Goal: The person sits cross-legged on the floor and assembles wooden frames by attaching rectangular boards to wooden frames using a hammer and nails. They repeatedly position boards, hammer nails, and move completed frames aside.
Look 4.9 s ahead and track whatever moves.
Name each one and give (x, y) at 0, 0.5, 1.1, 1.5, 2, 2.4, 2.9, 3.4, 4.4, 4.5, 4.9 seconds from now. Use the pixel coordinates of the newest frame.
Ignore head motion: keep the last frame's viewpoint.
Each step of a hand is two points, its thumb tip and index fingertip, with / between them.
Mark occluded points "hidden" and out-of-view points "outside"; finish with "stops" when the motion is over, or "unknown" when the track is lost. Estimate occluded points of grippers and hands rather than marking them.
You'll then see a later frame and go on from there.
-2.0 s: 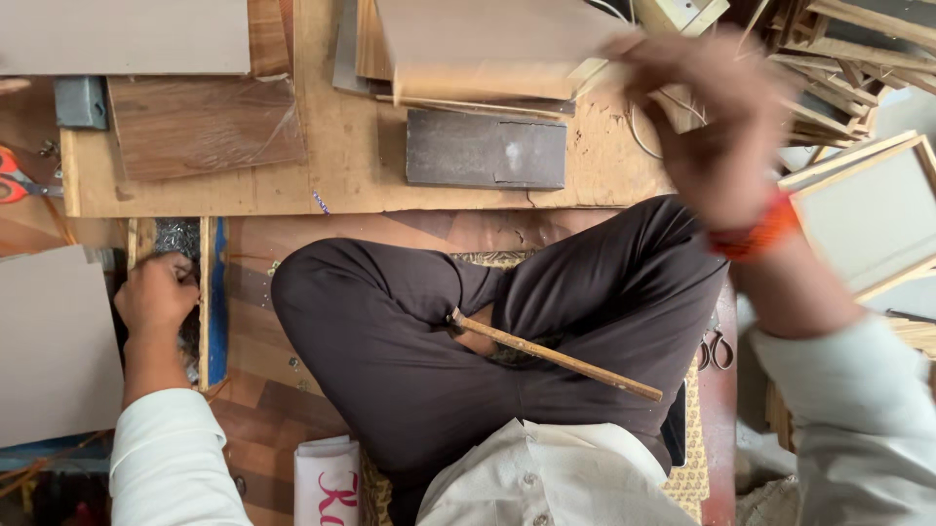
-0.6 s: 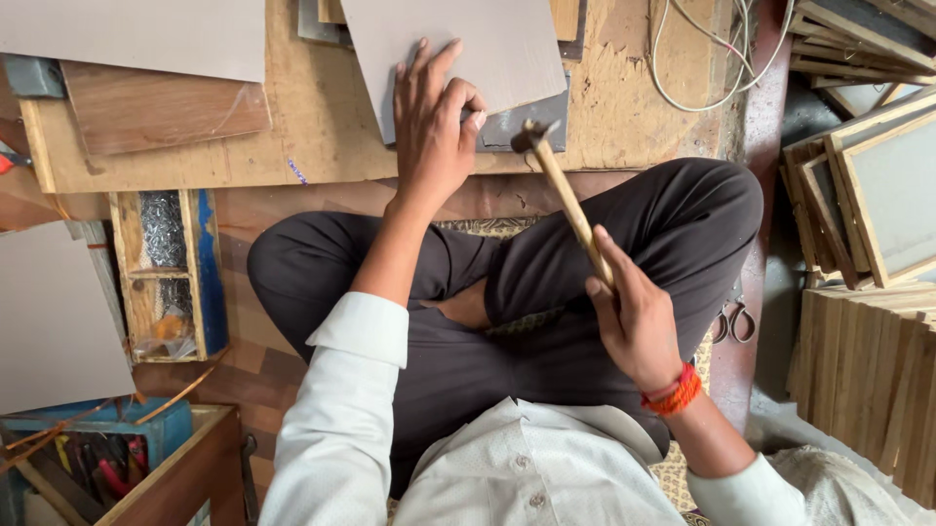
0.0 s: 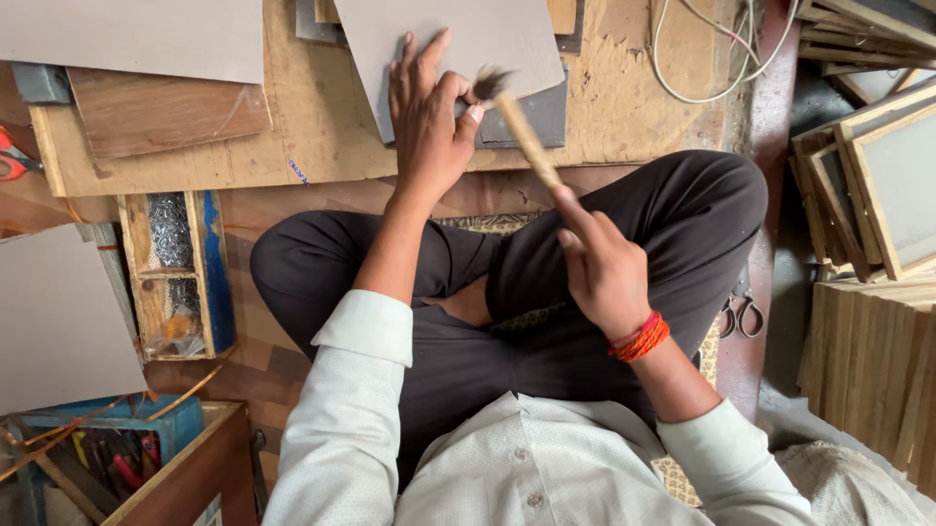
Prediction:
wooden-handled hammer: (544, 168) (552, 163) (547, 179) (549, 315) (555, 303) (576, 307) (600, 312) (592, 326) (566, 332) stops
wooden frame with grey backing attached: (450, 37) (447, 34) (445, 24) (428, 6) outside (551, 46) outside outside stops
open rectangular wooden frame: hidden hidden hidden hidden hidden hidden outside outside (553, 203) (549, 198) (489, 139)
left hand: (478, 107)/(466, 104) (451, 110)/(462, 58) (443, 111)/(444, 40) (438, 131)/(461, 115) (382, 128)/(362, 105) (673, 354)/(678, 311) (579, 319)/(586, 300) (585, 325)/(592, 308) (375, 188)/(418, 170) (371, 190)/(420, 169) (257, 158)/(293, 106)
right hand: (571, 236)/(569, 191) (572, 240)/(574, 202) (564, 242)/(559, 184) (585, 339)/(566, 299) (516, 151)/(539, 60) (629, 218)/(634, 204) outside/(914, 219) outside (594, 264)/(591, 250) (674, 169)/(702, 126) (755, 29)/(759, 18)

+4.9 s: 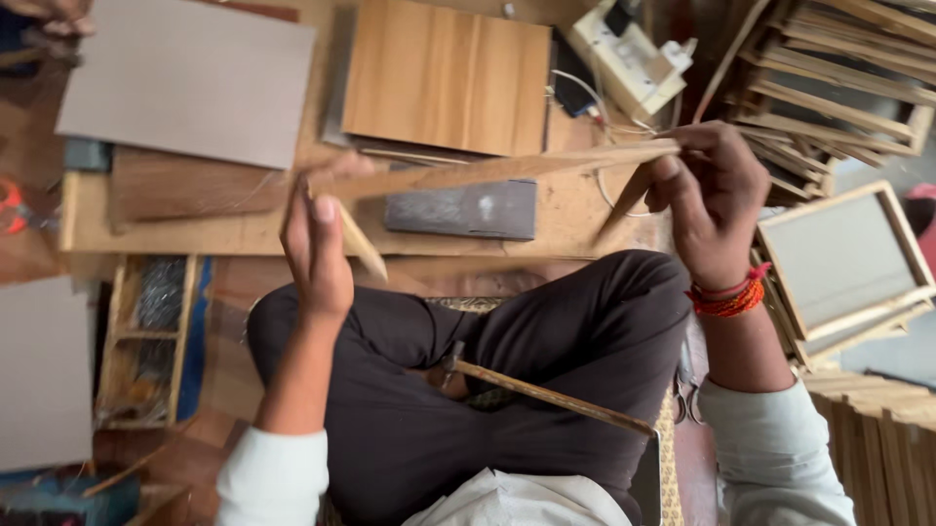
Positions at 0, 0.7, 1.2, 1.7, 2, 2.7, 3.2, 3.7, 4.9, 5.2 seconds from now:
wooden-handled hammer: (546, 394) (546, 394) (546, 394) (546, 394) (546, 394) (546, 394) (546, 394) (546, 394) (549, 354) (592, 275)
open rectangular wooden frame: (490, 212) (448, 142) (455, 130) (455, 130) (455, 130) hidden hidden hidden hidden hidden
grey rectangular backing board: (16, 377) (16, 377) outside (238, 215) (406, 157) (444, 134) (428, 126) (425, 121) (437, 131) (438, 138)
left hand: (322, 208)/(349, 178) (127, 308)/(89, 300) (19, 444)/outside (329, 307)/(313, 294) (353, 221)/(331, 208) (363, 202)/(357, 180) (350, 196)/(339, 178) (324, 205)/(313, 183) (427, 195)/(428, 192) (513, 199)/(510, 191)
right hand: (659, 157)/(662, 152) (542, 209)/(542, 199) (542, 209)/(539, 207) (447, 287)/(443, 236) (518, 221)/(529, 173) (543, 214)/(542, 197) (522, 208)/(522, 197) (520, 210)/(515, 200) (577, 399)/(580, 353) (608, 328)/(624, 289)

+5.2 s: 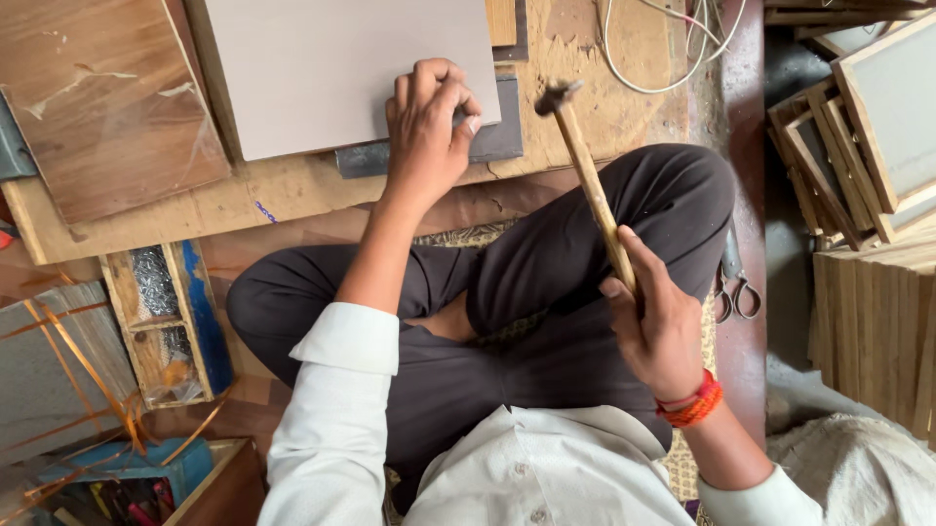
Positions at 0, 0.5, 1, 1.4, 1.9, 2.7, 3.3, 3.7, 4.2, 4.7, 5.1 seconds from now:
wooden-handled hammer: (595, 197) (556, 176) (531, 187) (566, 181) (544, 188) (469, 184) (464, 180) (467, 186) (466, 183) (468, 182) (454, 178)
grey rectangular backing board: (355, 58) (351, 56) (346, 61) (351, 66) (351, 58) (408, 37) (407, 34) (407, 34) (407, 34) (419, 38) (424, 31)
left hand: (478, 120)/(468, 111) (474, 123)/(463, 116) (444, 124)/(456, 80) (444, 122)/(453, 81) (311, 150)/(292, 131) (343, 157)/(327, 168) (148, 255)/(141, 255) (160, 290)/(154, 286) (136, 270)/(136, 258) (369, 136)/(356, 134) (372, 139)/(361, 136)
right hand: (609, 281)/(626, 231) (575, 257)/(575, 214) (562, 268)/(558, 225) (578, 270)/(583, 237) (561, 272)/(554, 219) (480, 268)/(465, 221) (478, 265)/(461, 221) (476, 264)/(458, 218) (484, 262)/(466, 214) (487, 263)/(465, 214) (475, 267)/(455, 217)

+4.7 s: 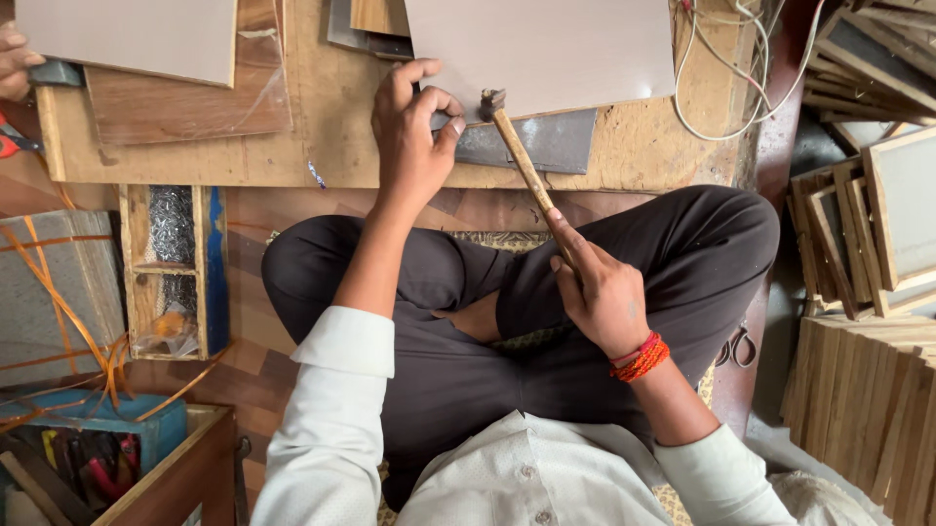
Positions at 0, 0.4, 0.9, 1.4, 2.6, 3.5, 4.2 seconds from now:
wooden-handled hammer: (535, 186) (533, 177) (532, 178) (557, 195) (563, 184) (586, 154) (554, 291)
grey rectangular backing board: (541, 37) (543, 32) (535, 43) (534, 41) (483, 28) (496, 30) (491, 31)
left hand: (461, 119)/(451, 115) (459, 124)/(451, 118) (431, 121)/(431, 82) (422, 132)/(422, 90) (455, 105)/(451, 101) (466, 101)/(489, 47) (461, 110)/(493, 98)
right hand: (558, 264)/(554, 212) (561, 263)/(562, 210) (560, 262)/(551, 216) (590, 268)/(586, 218) (582, 261)/(586, 210) (606, 243)/(620, 200) (582, 353)/(573, 295)

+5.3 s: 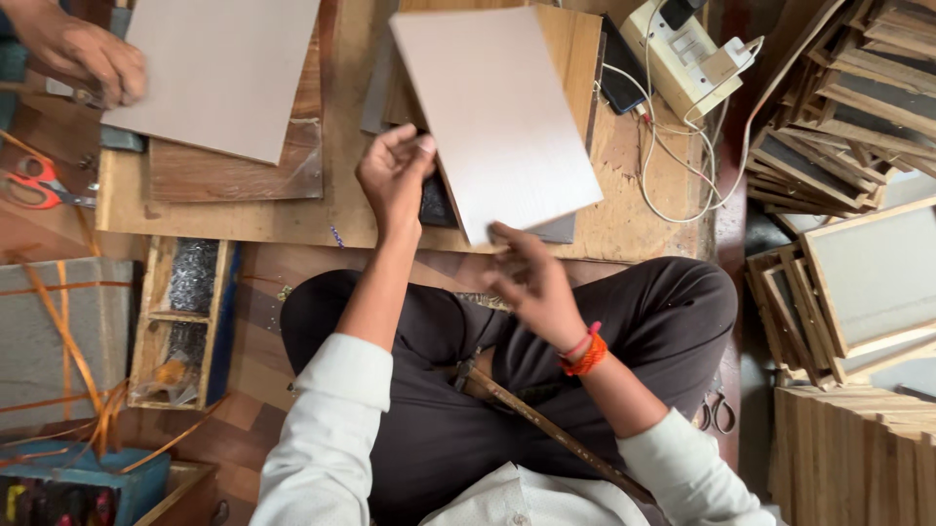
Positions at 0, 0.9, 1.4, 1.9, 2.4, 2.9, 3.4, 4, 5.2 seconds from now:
wooden-handled hammer: (553, 431) (553, 431) (553, 431) (544, 416) (609, 248) (596, 255) (628, 272) (605, 281) (586, 266)
grey rectangular backing board: (494, 120) (483, 111) (485, 116) (492, 118) (490, 124) (490, 122) (489, 124) (491, 128) (488, 139)
left hand: (427, 138)/(411, 128) (208, 280)/(204, 273) (468, 188)/(468, 182) (534, 195)/(532, 191) (533, 197)/(531, 193) (517, 187)/(535, 168) (519, 186)/(541, 160) (538, 203)/(540, 157) (216, 288)/(217, 274)
right hand: (492, 278)/(497, 235) (527, 213)/(531, 197) (532, 213)/(530, 196) (561, 442)/(534, 374) (614, 318)/(630, 275) (607, 318)/(617, 280) (619, 318)/(637, 293) (605, 342)/(619, 298) (587, 333)/(601, 286)

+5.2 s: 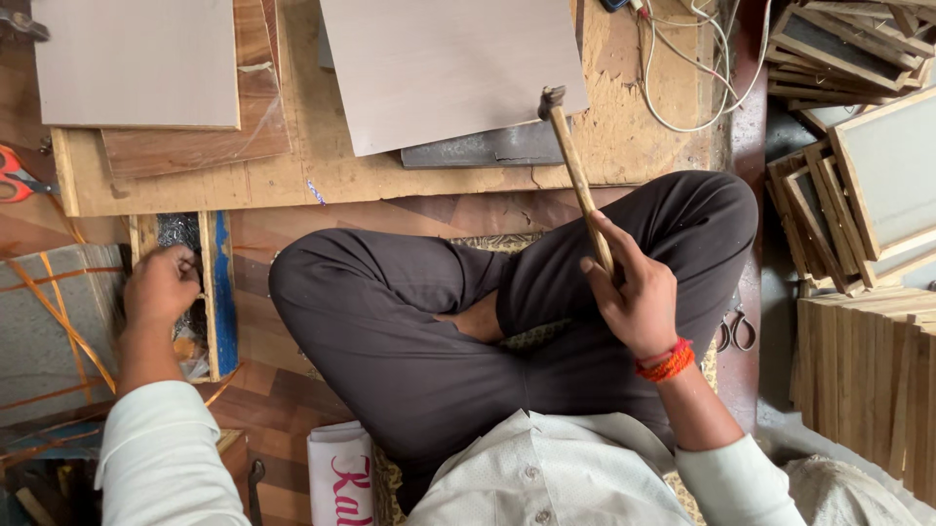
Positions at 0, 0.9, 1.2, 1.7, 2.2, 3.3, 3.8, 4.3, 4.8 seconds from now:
wooden-handled hammer: (582, 193) (553, 191) (557, 182) (548, 190) (585, 189) (573, 197) (569, 208) (569, 181) (564, 189)
grey rectangular backing board: (453, 56) (453, 56) (464, 68) (460, 64) (460, 69) (409, 61) (409, 61) (419, 54) (415, 64)
left hand: (200, 262)/(198, 248) (442, 123)/(438, 124) (479, 129)/(474, 126) (462, 131)/(470, 102) (463, 134)/(465, 90) (190, 246)/(187, 244) (465, 147)/(464, 147) (509, 119)/(499, 115) (505, 133)/(494, 129)
right hand: (588, 266)/(600, 214) (569, 262)/(573, 216) (577, 255)/(578, 211) (577, 252)/(573, 213) (583, 252)/(590, 225) (592, 266)/(592, 221) (586, 277)/(586, 237) (589, 249)/(587, 206) (593, 260)/(594, 221)

